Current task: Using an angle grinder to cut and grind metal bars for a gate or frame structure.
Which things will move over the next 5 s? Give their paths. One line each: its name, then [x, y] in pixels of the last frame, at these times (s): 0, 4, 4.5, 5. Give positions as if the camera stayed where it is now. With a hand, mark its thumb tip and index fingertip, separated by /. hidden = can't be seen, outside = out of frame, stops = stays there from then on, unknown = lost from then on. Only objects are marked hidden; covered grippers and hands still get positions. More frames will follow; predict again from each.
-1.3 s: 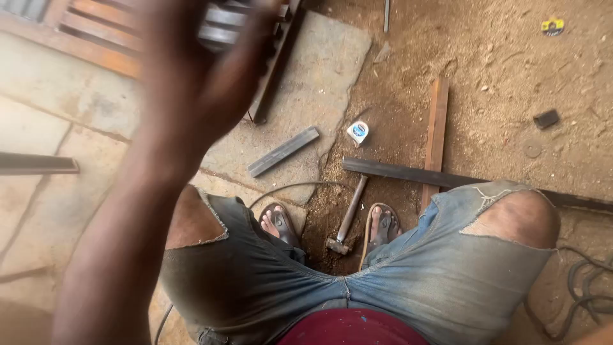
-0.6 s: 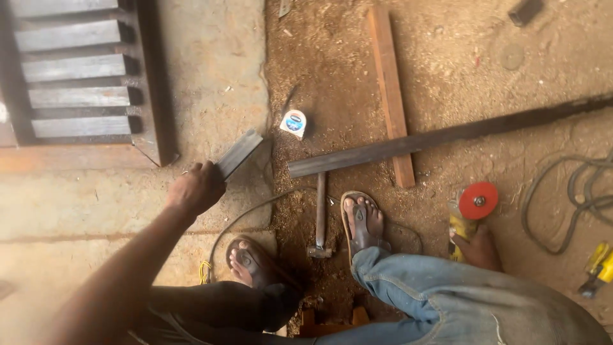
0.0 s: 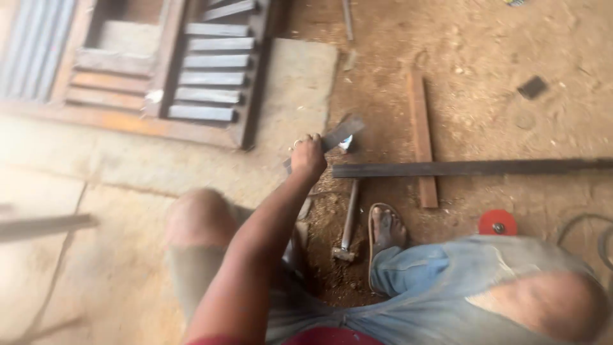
short grey steel tube: [326, 143] [257, 130] stops
short grey steel tube: hidden [288, 90] [282, 91] [267, 138]
left hand: [321, 159]/[315, 142] [317, 73]/[318, 82] [312, 72]/[316, 79] [295, 126]/[288, 144]

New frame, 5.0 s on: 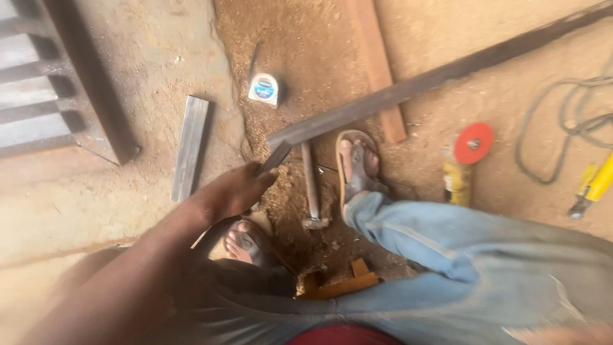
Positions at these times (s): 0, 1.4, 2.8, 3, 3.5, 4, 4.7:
yellow angle grinder with red disc: [463, 171] [449, 174] [458, 151] [458, 152] [456, 151] [450, 152] [434, 151]
short grey steel tube: [244, 195] [295, 129] [355, 62] [355, 63] [353, 62] [355, 48] [356, 65]
left hand: [277, 167]/[269, 181] [307, 132]/[305, 108] [354, 89]/[351, 56] [354, 89]/[350, 57] [353, 85]/[348, 58] [379, 82]/[372, 69] [360, 101]/[360, 72]
right hand: [572, 294]/[585, 266] [447, 204]/[474, 184] [433, 180]/[465, 160] [434, 180]/[464, 161] [432, 178]/[464, 159] [443, 172]/[469, 151] [391, 80]/[381, 54]

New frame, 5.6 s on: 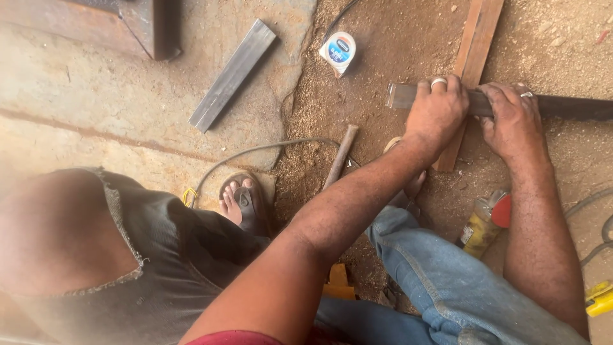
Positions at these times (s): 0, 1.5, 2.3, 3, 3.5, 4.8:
yellow angle grinder with red disc: [484, 222] [500, 242] [577, 258] [544, 232] [531, 207] [532, 226]
short grey steel tube: [460, 101] [487, 130] [487, 130] [487, 130] [471, 122] [422, 49]
left hand: [448, 109]/[451, 85] [459, 231]/[473, 208] [492, 314]/[495, 287] [417, 221]/[422, 213] [416, 124]/[428, 110] [408, 69]/[411, 68]
right hand: [482, 123]/[483, 88] [466, 253]/[501, 252] [531, 267]/[533, 239] [514, 247]/[529, 220] [503, 223]/[530, 192] [507, 233]/[530, 208]

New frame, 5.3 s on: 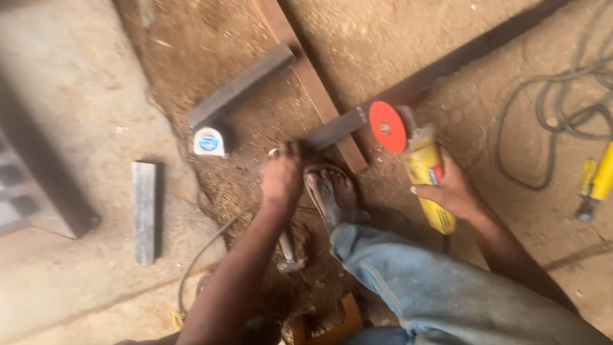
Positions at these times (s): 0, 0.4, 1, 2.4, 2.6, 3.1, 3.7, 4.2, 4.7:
yellow angle grinder with red disc: [422, 165] [408, 171] [408, 170] [406, 163] [407, 161] [409, 159] [406, 155] stops
long dark steel tube: [436, 73] [422, 87] [420, 84] [417, 89] [416, 90] [417, 90] [420, 92] [416, 93] [414, 92]
left hand: [292, 174]/[291, 142] [285, 175]/[281, 147] [287, 180]/[282, 147] [306, 190]/[284, 148] [305, 190]/[284, 148] [299, 183]/[287, 150] stops
right hand: [416, 190]/[422, 151] [404, 198]/[413, 155] [402, 196]/[415, 151] [400, 189]/[412, 151] [401, 187]/[413, 153] [402, 185]/[414, 147] [401, 182]/[414, 143] stops

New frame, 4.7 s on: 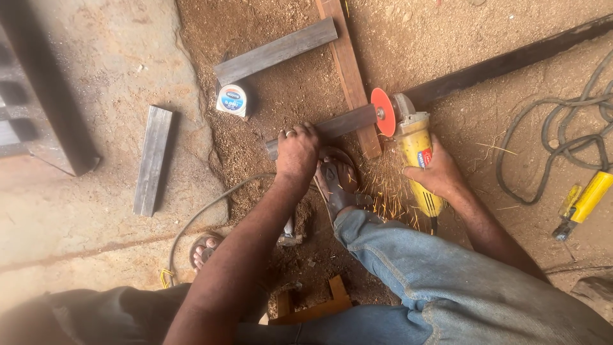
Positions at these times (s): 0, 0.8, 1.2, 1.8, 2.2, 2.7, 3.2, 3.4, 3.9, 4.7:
right hand: [405, 171]/[423, 136] [408, 172]/[425, 138] [408, 172]/[425, 141] [409, 173]/[426, 141] [408, 172]/[423, 142] [410, 172]/[424, 140] [409, 169]/[424, 136] [408, 169]/[425, 136] [409, 175]/[426, 141] [411, 178]/[425, 150]

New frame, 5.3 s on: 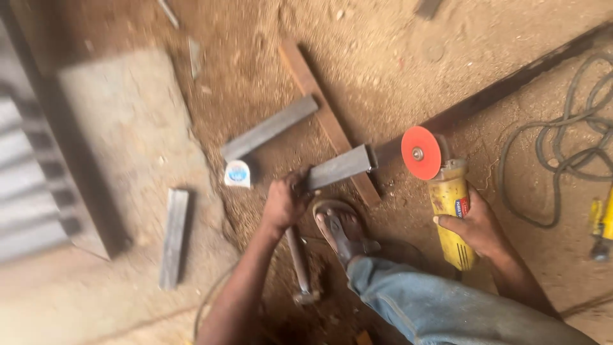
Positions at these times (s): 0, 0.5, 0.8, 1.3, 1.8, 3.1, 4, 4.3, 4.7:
yellow angle grinder with red disc: [448, 199] [446, 193] [444, 199] [459, 194] [491, 192] [445, 186] [453, 185] [449, 185] [440, 183]
long dark steel tube: [498, 91] [498, 91] [498, 91] [498, 91] [521, 91] [391, 115] stops
short grey steel tube: [173, 239] [173, 239] [173, 239] [173, 239] [173, 239] [280, 192] [276, 184] [275, 183] [282, 183]
short steel tube with dark sides: [330, 172] [324, 182] [285, 163] [124, 141] [124, 141] [124, 141] hidden hidden hidden
left hand: [317, 193]/[310, 167] [331, 214]/[338, 198] [299, 198]/[300, 180] [194, 140]/[200, 148] [389, 168]/[397, 140] [302, 201]/[289, 173] [301, 172]/[298, 156] stops
right hand: [437, 218]/[443, 188] [436, 214]/[438, 187] [434, 218]/[438, 190] [447, 217]/[455, 193] [477, 206]/[487, 182] [436, 209]/[444, 191] [443, 202]/[451, 181] [439, 202]/[448, 183] [434, 206]/[438, 186]

